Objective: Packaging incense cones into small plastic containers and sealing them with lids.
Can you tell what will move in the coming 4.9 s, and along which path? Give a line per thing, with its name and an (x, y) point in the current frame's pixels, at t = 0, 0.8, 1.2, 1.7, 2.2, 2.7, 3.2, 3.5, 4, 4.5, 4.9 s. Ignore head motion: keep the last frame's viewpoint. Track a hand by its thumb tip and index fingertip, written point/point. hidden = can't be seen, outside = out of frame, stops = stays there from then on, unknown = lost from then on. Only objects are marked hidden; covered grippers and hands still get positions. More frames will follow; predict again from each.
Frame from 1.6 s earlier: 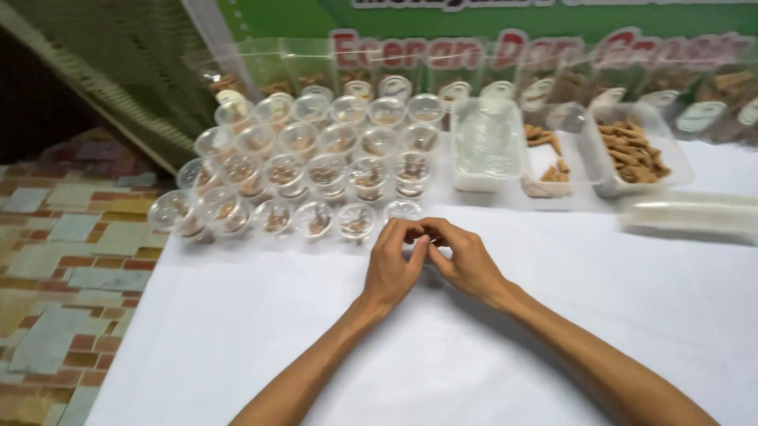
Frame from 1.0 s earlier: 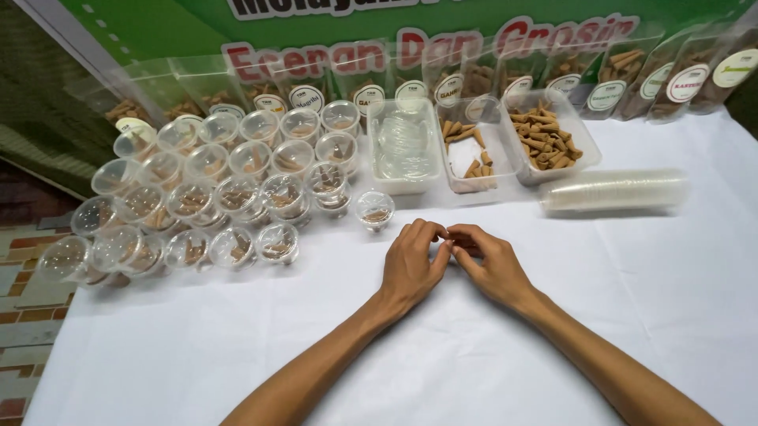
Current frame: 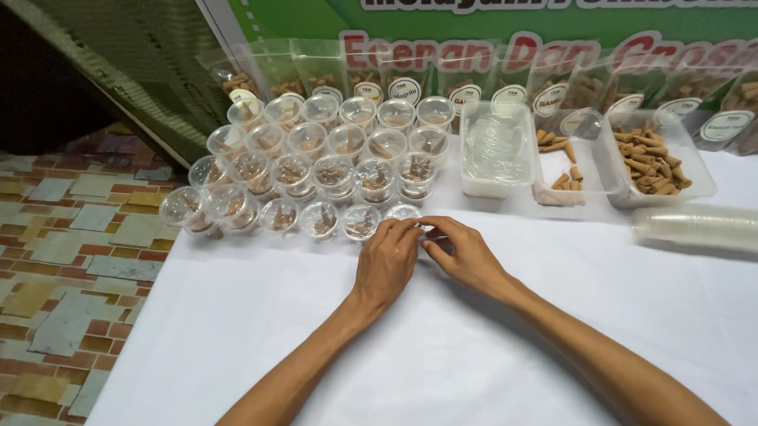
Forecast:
small clear plastic cup: hidden hidden hidden hidden (643, 232) (562, 226) (549, 221) (553, 218) (540, 222) stops
left hand: (412, 240)/(419, 233) (537, 244)/(549, 236) (672, 244)/(674, 215) (648, 238)/(660, 209) (630, 241)/(640, 212) (554, 241)/(548, 201) (549, 241)/(540, 197) stops
right hand: (426, 243)/(420, 221) (550, 245)/(547, 218) (693, 252)/(712, 222) (676, 255)/(696, 222) (681, 254)/(700, 222) (585, 215)/(579, 209) (572, 219)/(565, 212) (580, 207)/(574, 203) (550, 134)/(547, 131) (541, 149)/(536, 141) (560, 161)/(557, 139)

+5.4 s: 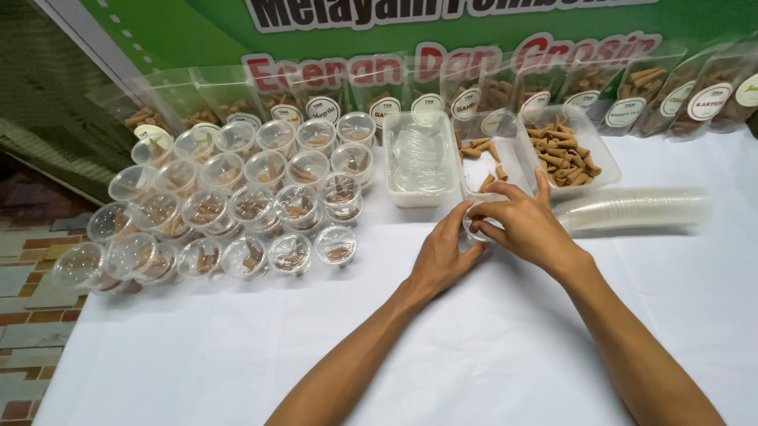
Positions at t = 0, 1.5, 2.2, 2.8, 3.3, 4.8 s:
brown incense cone: hidden hidden (470, 145) (481, 223) stops
right hand: (477, 226)/(474, 219) (473, 152)/(469, 145) (479, 151)/(473, 142) (487, 222)/(483, 218) (484, 225)/(480, 219) (483, 143)/(481, 138)

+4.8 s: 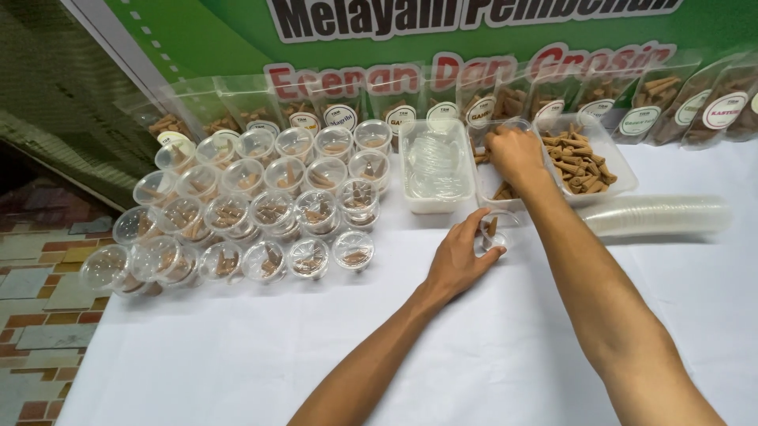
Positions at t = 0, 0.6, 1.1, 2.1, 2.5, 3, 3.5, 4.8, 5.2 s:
brown incense cone: hidden (502, 163) (504, 239) (507, 243) (510, 241) (510, 241) (510, 241) hidden hidden
right hand: (494, 151)/(492, 146) (504, 170)/(506, 161) (510, 238)/(508, 234) (507, 242)/(507, 237) (511, 187)/(508, 189) (504, 184)/(504, 182) (506, 180)/(506, 176) (510, 248)/(504, 248) (502, 252)/(493, 249)

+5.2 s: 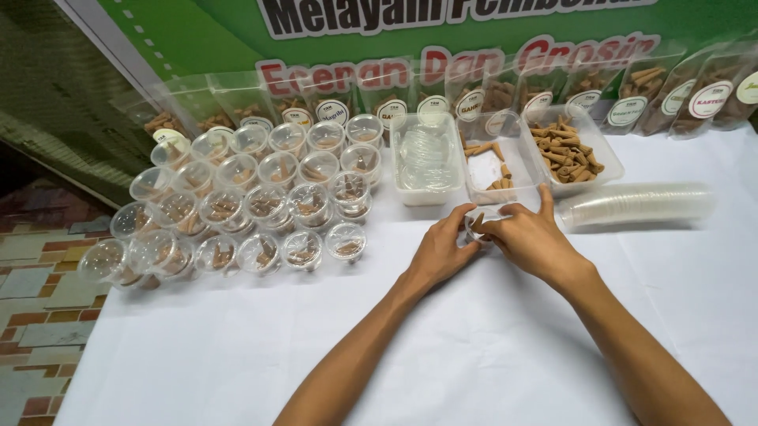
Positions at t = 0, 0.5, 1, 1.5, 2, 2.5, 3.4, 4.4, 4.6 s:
small clear plastic cup: (483, 226) (443, 228) (444, 227) (444, 226) stops
round clear plastic lid: hidden hidden hidden hidden (444, 158) (458, 244) (466, 253) (465, 260) (466, 260)
brown incense cone: (477, 222) (440, 222) (438, 222) (438, 221) stops
left hand: (479, 245)/(474, 206) (444, 244)/(436, 206) (443, 243)/(435, 205) (443, 243)/(432, 207) (449, 242)/(426, 199) (452, 241)/(444, 222) (457, 246)/(461, 235) stops
right hand: (493, 241)/(484, 238) (456, 211)/(449, 207) (436, 138)/(430, 136) (436, 139)/(433, 138) (461, 148)/(460, 148) (477, 246)/(470, 244) (476, 240)/(468, 228) (469, 245)/(462, 233) (470, 245)/(464, 235)

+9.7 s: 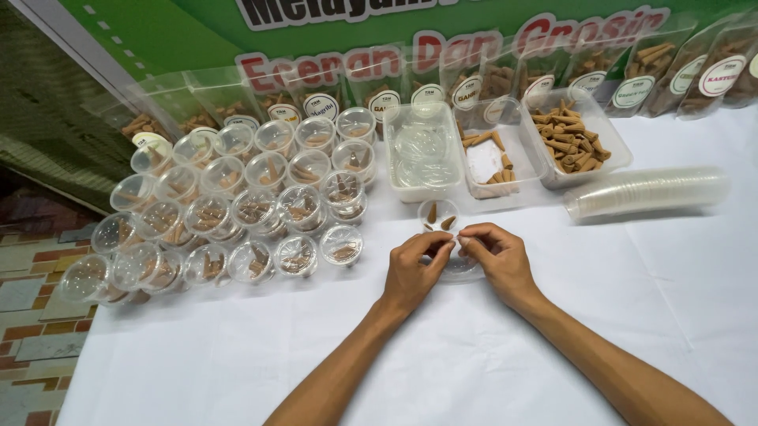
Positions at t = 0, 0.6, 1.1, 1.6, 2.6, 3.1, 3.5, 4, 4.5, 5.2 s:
small clear plastic cup: (438, 218) (438, 218) (438, 218) (438, 218) (441, 238) (439, 239) (436, 241) (434, 241) (448, 232) (453, 235)
round clear plastic lid: (458, 259) (458, 260) (458, 258) (459, 247) (446, 232) (442, 233) (439, 233) (437, 234) (449, 226) (455, 230)
left hand: (451, 245)/(451, 238) (452, 244)/(455, 240) (451, 245)/(454, 240) (444, 235)/(435, 230) (455, 256)/(442, 230) (453, 254)/(433, 230) (452, 252)/(432, 229) (446, 250)/(428, 229) (453, 249)/(428, 214) (450, 246)/(440, 214)
right hand: (463, 240)/(459, 231) (461, 244)/(455, 236) (462, 243)/(456, 234) (476, 231)/(470, 225) (459, 242)/(449, 212) (449, 250)/(441, 219) (449, 251)/(437, 225) (447, 253)/(432, 226) (468, 238)/(464, 203) (460, 244)/(464, 210)

